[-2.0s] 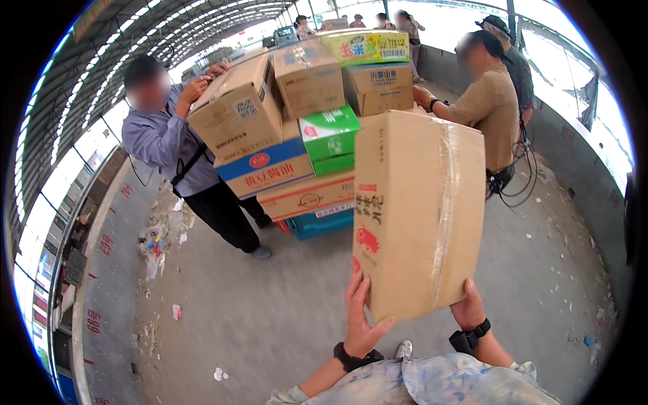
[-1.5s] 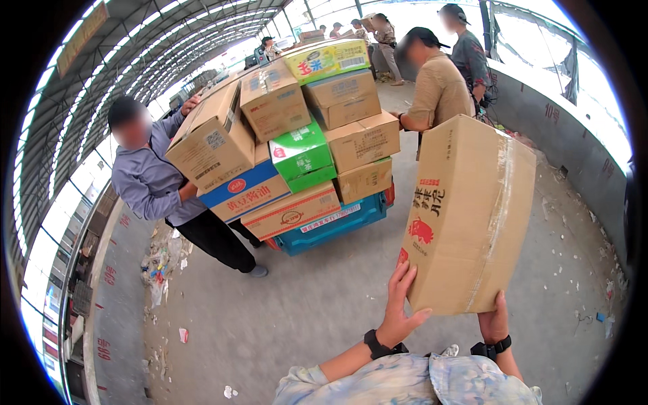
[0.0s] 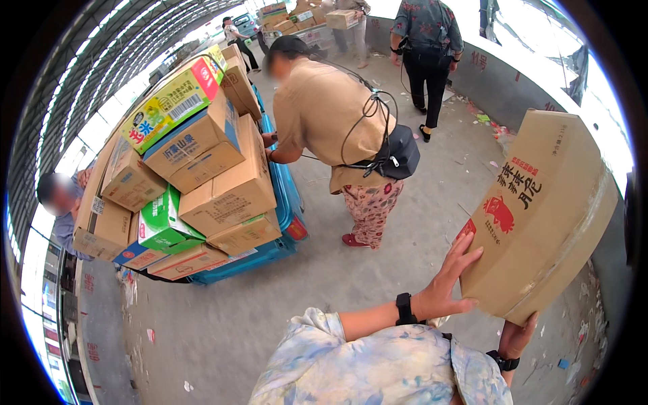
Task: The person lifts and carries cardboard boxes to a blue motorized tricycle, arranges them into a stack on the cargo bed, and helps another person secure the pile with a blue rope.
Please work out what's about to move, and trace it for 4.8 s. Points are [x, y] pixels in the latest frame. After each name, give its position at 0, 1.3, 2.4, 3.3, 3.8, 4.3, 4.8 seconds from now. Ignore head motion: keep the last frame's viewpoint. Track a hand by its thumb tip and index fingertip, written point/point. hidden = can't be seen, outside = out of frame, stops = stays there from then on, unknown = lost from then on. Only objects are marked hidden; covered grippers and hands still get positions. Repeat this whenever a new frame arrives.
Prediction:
taped cardboard box with red cartoon print: [537, 216] [490, 71] [433, 55] [417, 50] [420, 25] [416, 15] [386, 8]
left hand: [473, 302]/[479, 248] [486, 114]/[473, 84] [467, 85]/[447, 69] [471, 88]/[446, 75] [469, 71]/[449, 55] [463, 57]/[443, 43] [428, 36]/[400, 36]
right hand: [540, 309]/[534, 288] [528, 117]/[515, 115] [468, 79]/[456, 82] [451, 76]/[437, 79] [444, 52]/[429, 53] [434, 34]/[419, 36] [402, 21]/[393, 13]

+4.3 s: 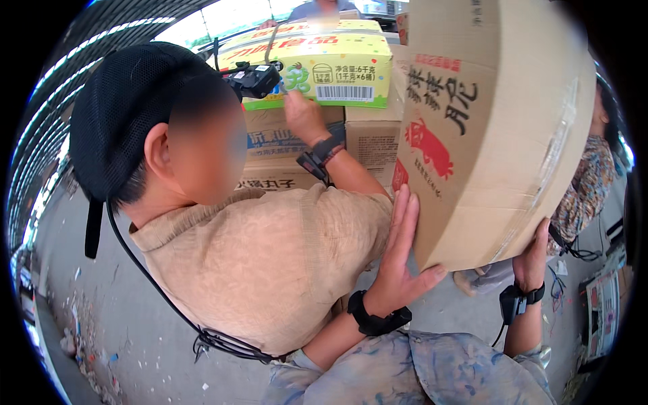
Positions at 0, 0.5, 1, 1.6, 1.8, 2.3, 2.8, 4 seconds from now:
taped cardboard box with red cartoon print: [491, 132] [455, 97] [460, 97] [469, 99] [469, 102] [467, 105] [461, 92] [422, 74]
left hand: [445, 264]/[408, 192] [440, 173]/[406, 143] [348, 246]/[336, 229] [326, 226]/[310, 214] [324, 223]/[308, 212] [305, 210]/[282, 206] [289, 194]/[259, 195] [306, 162]/[289, 157]
right hand: [546, 219]/[529, 200] [515, 148]/[522, 130] [524, 122]/[528, 113] [527, 119]/[531, 108] [529, 120]/[533, 112] [522, 124]/[523, 115] [515, 118]/[516, 108] [474, 102]/[471, 89]

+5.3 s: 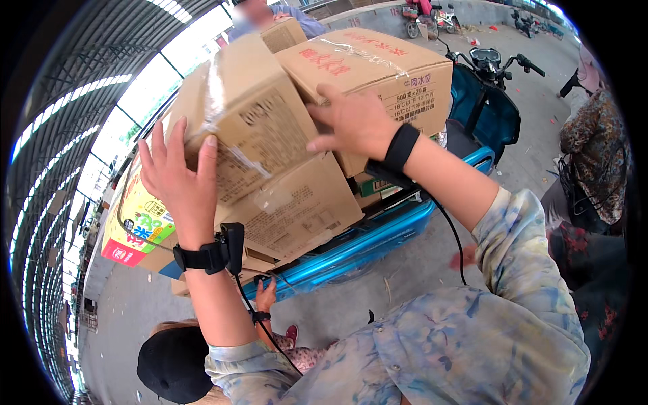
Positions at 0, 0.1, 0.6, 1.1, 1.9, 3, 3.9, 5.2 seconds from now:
thick gray twisted rope: hidden hidden hidden hidden hidden hidden [227, 71] [198, 250]
left hand: [210, 139]/[179, 115] [219, 141]/[191, 114] [268, 185]/[200, 148] [272, 190]/[226, 152] [278, 186]/[229, 173] [278, 196]/[247, 174] [280, 191]/[251, 168] [281, 190]/[254, 165]
right hand: [317, 140]/[317, 103] [312, 140]/[313, 104] [325, 150]/[317, 86] [327, 146]/[310, 92] [329, 140]/[314, 92] [280, 42]/[285, 46] [241, 53]/[238, 18] [225, 311]/[224, 313]

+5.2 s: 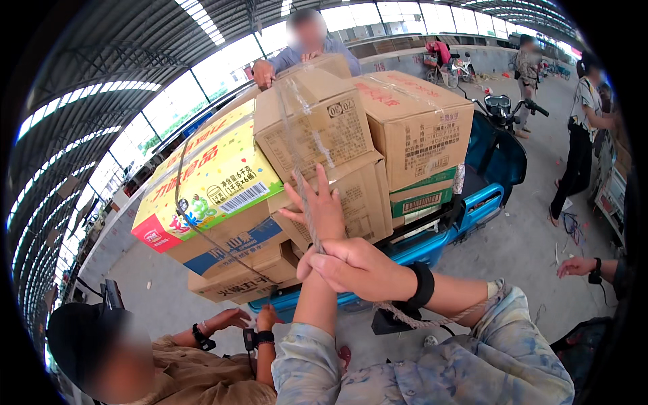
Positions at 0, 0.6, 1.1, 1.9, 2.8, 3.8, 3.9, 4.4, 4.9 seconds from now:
thick gray twisted rope: [304, 197] [273, 173] [305, 211] [287, 216] [286, 232] [293, 240] [284, 240] [284, 242] [278, 256]
left hand: [335, 195]/[318, 167] [336, 193]/[318, 168] [335, 197]/[317, 169] [321, 210]/[292, 192] [353, 264]/[348, 268] [353, 259]/[345, 274] [352, 259]/[345, 274] [355, 256]/[352, 266] [352, 260]/[352, 271]
right hand: [319, 256]/[306, 268] [298, 259]/[283, 267] [379, 346]/[383, 340] [350, 274]/[357, 279] [350, 275]/[352, 276] [366, 248]/[362, 246] [362, 250]/[359, 249] [365, 243]/[363, 240] [364, 248]/[364, 241]

